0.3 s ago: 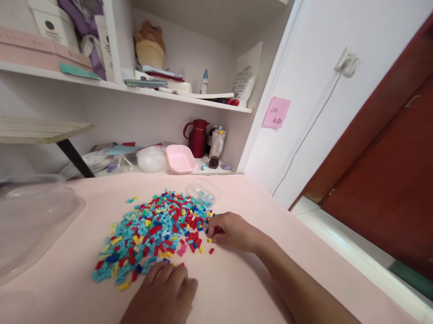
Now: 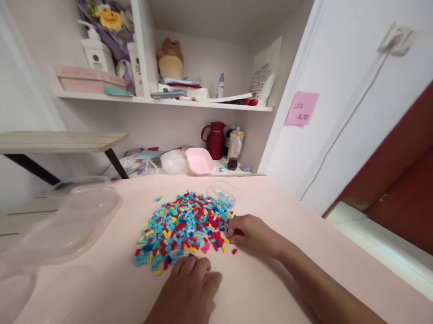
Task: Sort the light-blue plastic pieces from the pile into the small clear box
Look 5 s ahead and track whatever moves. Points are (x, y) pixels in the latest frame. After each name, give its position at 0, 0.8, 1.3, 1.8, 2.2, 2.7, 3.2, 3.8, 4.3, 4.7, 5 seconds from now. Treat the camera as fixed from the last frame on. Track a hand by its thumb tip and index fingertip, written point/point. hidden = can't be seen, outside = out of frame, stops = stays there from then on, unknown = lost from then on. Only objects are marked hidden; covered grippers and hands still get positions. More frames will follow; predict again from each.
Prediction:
light-blue plastic piece: hidden (228, 217) (243, 184) hidden hidden hidden hidden hidden hidden hidden hidden
light-blue plastic piece: hidden hidden hidden hidden hidden hidden (221, 245) (230, 216) hidden hidden hidden
right hand: (238, 238)/(233, 243) (228, 212)/(226, 217) (247, 186)/(241, 186) (228, 220)/(221, 223) (226, 244)/(215, 246) (226, 245)/(215, 247) (230, 245)/(222, 246) (230, 218)/(230, 217) (248, 190)/(246, 183) (236, 252)/(231, 257) (225, 248)/(218, 249)

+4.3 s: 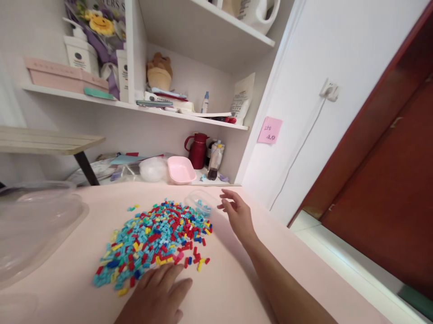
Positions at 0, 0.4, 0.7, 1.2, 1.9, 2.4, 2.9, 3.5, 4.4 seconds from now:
left hand: (163, 308)/(189, 287) (167, 310)/(190, 289) (170, 288)/(189, 276) (110, 238)/(126, 227) (114, 239)/(128, 237) (117, 236)/(129, 234) (139, 231)/(147, 228) (151, 250)/(157, 231) (162, 255)/(170, 240)
right hand: (223, 200)/(222, 193) (207, 261)/(203, 267) (198, 257)/(190, 259) (176, 290)/(162, 287) outside/(130, 298) (178, 262)/(173, 265) (195, 235)/(186, 229) (192, 235)/(183, 235) (188, 235)/(187, 236)

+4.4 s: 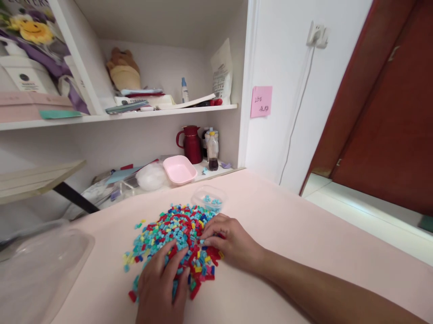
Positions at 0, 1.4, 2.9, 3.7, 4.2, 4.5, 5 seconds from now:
light-blue plastic piece: (202, 242) (214, 191) hidden hidden hidden hidden hidden
left hand: (181, 270)/(185, 251) (140, 257)/(151, 248) (144, 260)/(152, 251) (146, 262)/(156, 253) stops
right hand: (202, 242)/(201, 243) (219, 191)/(215, 191) (208, 255)/(199, 257) (203, 254)/(195, 257) (199, 253)/(199, 258) (201, 250)/(201, 256) (196, 244)/(198, 248)

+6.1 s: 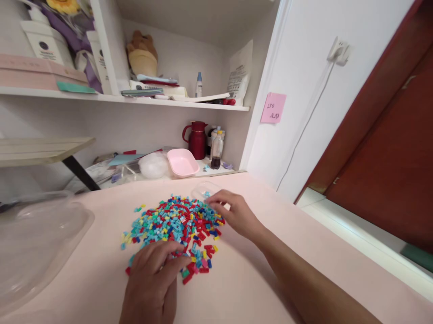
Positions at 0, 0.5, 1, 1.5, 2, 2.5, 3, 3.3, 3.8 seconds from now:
light-blue plastic piece: hidden hidden (195, 240) (198, 229) hidden hidden hidden hidden hidden
light-blue plastic piece: hidden hidden hidden hidden hidden hidden hidden (199, 236) (227, 186)
left hand: (170, 268)/(191, 262) (174, 273)/(197, 269) (175, 268)/(193, 261) (173, 265)/(190, 258) (179, 265)/(193, 260) (181, 270)/(198, 266) (179, 272)/(197, 269) (178, 272)/(197, 269) (184, 276)/(200, 273)
right hand: (213, 207)/(205, 204) (200, 247)/(190, 247) (200, 241)/(195, 240) (201, 227)/(198, 229) (229, 189)/(224, 181) (204, 239)/(196, 240) (203, 247)/(196, 247) (202, 240)/(202, 238) (229, 188)/(227, 187)

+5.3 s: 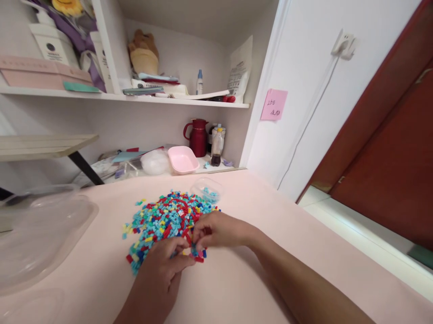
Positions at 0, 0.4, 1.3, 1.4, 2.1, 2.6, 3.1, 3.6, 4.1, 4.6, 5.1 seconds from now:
light-blue plastic piece: hidden hidden hidden hidden (200, 219) (218, 186) hidden hidden hidden hidden hidden
left hand: (179, 263)/(197, 264) (178, 267)/(199, 261) (185, 265)/(198, 259) (184, 266)/(199, 261) (182, 267)/(199, 260) (185, 279)/(205, 275) (190, 279)/(205, 279) (185, 271)/(201, 262) (185, 268)/(201, 254) (184, 269)/(200, 253) (184, 270)/(198, 259)
right hand: (200, 247)/(197, 247) (211, 225)/(204, 230) (206, 234)/(200, 237) (205, 233)/(200, 237) (203, 219)/(200, 219) (221, 188)/(220, 185) (204, 228)/(201, 233) (203, 241)/(197, 238) (200, 241)/(197, 241) (198, 243)/(194, 241) (199, 225)/(199, 225)

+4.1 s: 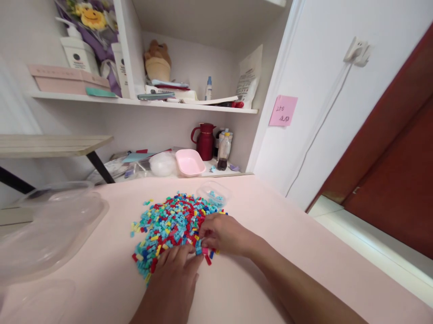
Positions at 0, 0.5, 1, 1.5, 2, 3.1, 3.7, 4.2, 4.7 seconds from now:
light-blue plastic piece: hidden hidden (202, 227) (201, 217) (218, 196) hidden hidden hidden hidden
light-blue plastic piece: hidden hidden hidden hidden hidden (211, 238) (206, 239) (232, 186) hidden
left hand: (190, 271)/(207, 257) (190, 271)/(205, 256) (189, 273)/(203, 262) (190, 268)/(204, 262) (189, 267)/(204, 261) (190, 267)/(211, 258) (134, 230)/(143, 223) (133, 237)/(140, 229) (137, 237)/(144, 230)
right hand: (206, 244)/(202, 243) (203, 246)/(200, 243) (206, 227)/(205, 227) (200, 220)/(203, 218) (223, 192)/(226, 192) (218, 239)/(211, 237) (217, 239)/(210, 243) (232, 187)/(232, 188) (228, 191)/(224, 190)

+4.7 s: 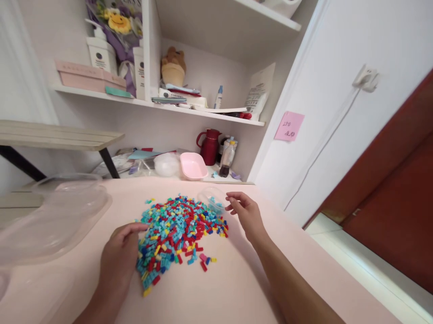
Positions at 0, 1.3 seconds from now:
left hand: (140, 233)/(146, 228) (171, 239)/(182, 234)
right hand: (230, 199)/(227, 197) (206, 226)/(199, 229)

